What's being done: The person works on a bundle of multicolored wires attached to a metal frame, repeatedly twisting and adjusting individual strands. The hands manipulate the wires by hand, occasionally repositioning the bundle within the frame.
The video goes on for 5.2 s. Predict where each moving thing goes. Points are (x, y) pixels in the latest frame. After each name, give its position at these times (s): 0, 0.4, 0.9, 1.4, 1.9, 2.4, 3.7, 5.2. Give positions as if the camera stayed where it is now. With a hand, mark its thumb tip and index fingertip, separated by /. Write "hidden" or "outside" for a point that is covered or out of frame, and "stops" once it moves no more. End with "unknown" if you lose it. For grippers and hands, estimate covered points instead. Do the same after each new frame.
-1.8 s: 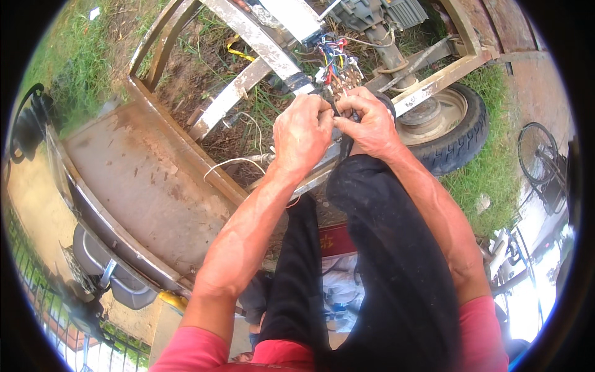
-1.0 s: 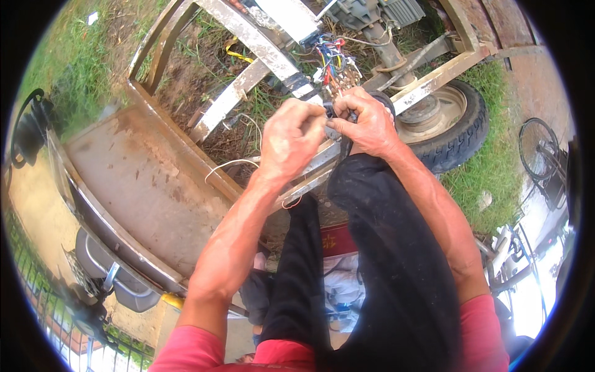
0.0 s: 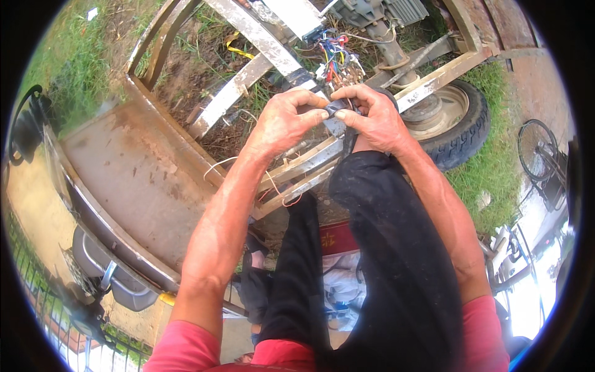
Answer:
black electrical tape roll: (336, 108) (338, 109) (340, 111) (343, 111) (338, 107) (318, 91) (332, 87) (340, 80)
left hand: (324, 115)/(323, 107) (324, 113)/(321, 107) (326, 114)/(324, 111) (325, 111)/(319, 110) (332, 108)/(327, 105) (324, 97)/(314, 92) (337, 95)/(327, 85) (341, 86)/(336, 77)
right hand: (340, 116)/(335, 98) (341, 112)/(336, 98) (344, 106)/(336, 98) (342, 108)/(335, 99) (343, 105)/(336, 97) (352, 94)/(347, 83) (345, 91)/(344, 87) (340, 102)/(343, 102)

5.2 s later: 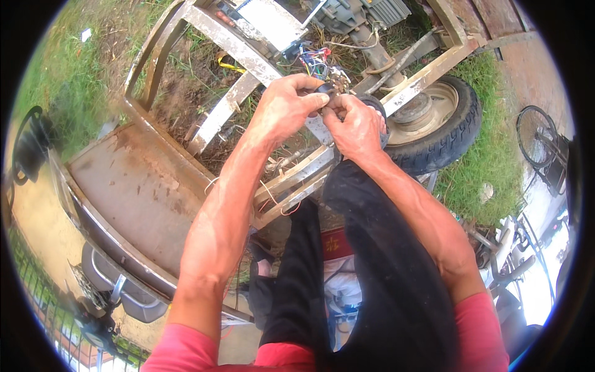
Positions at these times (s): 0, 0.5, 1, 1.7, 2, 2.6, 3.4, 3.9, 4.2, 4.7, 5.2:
black electrical tape roll: (324, 90) hidden hidden (325, 100) (320, 103) (311, 109) (322, 82) (323, 95) (324, 102) (316, 105) (308, 102)
left hand: (324, 97)/(320, 88) (337, 86)/(327, 82) (342, 84)/(328, 86) (326, 108)/(322, 95) (321, 114)/(313, 108) (314, 118)/(306, 113) (327, 86)/(321, 76) (330, 85)/(326, 83) (320, 109)/(317, 101) (318, 112)/(313, 105) (308, 109)/(303, 102)
right hand: (326, 112)/(330, 111) (326, 115)/(329, 111) (325, 111)/(330, 109) (332, 99)/(337, 100) (333, 105)/(336, 104) (329, 106)/(333, 104) (327, 110)/(334, 109) (327, 107)/(335, 106) (332, 101)/(337, 101) (329, 102)/(335, 103) (327, 105)/(332, 106)

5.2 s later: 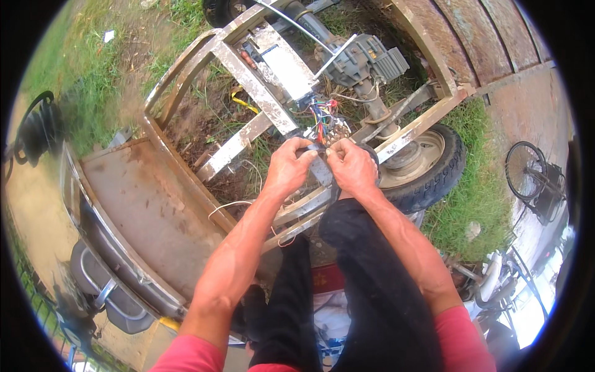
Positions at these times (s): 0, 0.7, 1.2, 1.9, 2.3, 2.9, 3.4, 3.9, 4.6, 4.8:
black electrical tape roll: (313, 147) (320, 146) (325, 145) (313, 147) (332, 137) hidden hidden (324, 151) (318, 150) (317, 145)
left hand: (313, 153)/(308, 146) (329, 141)/(328, 134) (323, 152)/(321, 143) (320, 151)/(311, 146) (330, 141)/(331, 140) (340, 137)/(329, 136) (338, 137)/(332, 134) (327, 156)/(326, 155) (315, 151)/(314, 152) (317, 142)/(316, 146)

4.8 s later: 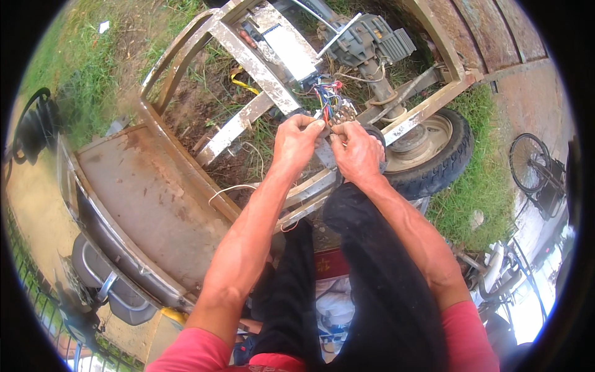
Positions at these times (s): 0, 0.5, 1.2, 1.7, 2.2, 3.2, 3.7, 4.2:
black electrical tape roll: (321, 126) (334, 122) hidden hidden hidden (334, 130) (340, 120) hidden
left hand: (321, 122)/(319, 127) (327, 116)/(328, 118) (332, 117)/(328, 126) (323, 146)/(320, 144) (329, 148)/(319, 147) (321, 136)/(329, 127) (325, 134)/(327, 123) (328, 130)/(330, 126)
right hand: (334, 137)/(337, 131) (333, 140)/(338, 137) (332, 137)/(335, 138) (330, 138)/(334, 139) (334, 146)/(332, 140) (338, 132)/(338, 135) (343, 125)/(342, 124) (336, 141)/(341, 121)

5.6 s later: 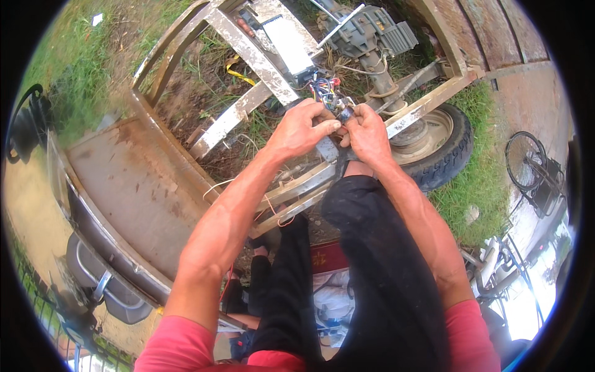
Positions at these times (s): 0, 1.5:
black electrical tape roll: (345, 114) (324, 125)
left hand: (336, 127)/(328, 121) (316, 133)/(314, 125)
right hand: (345, 117)/(346, 115) (332, 130)/(332, 128)

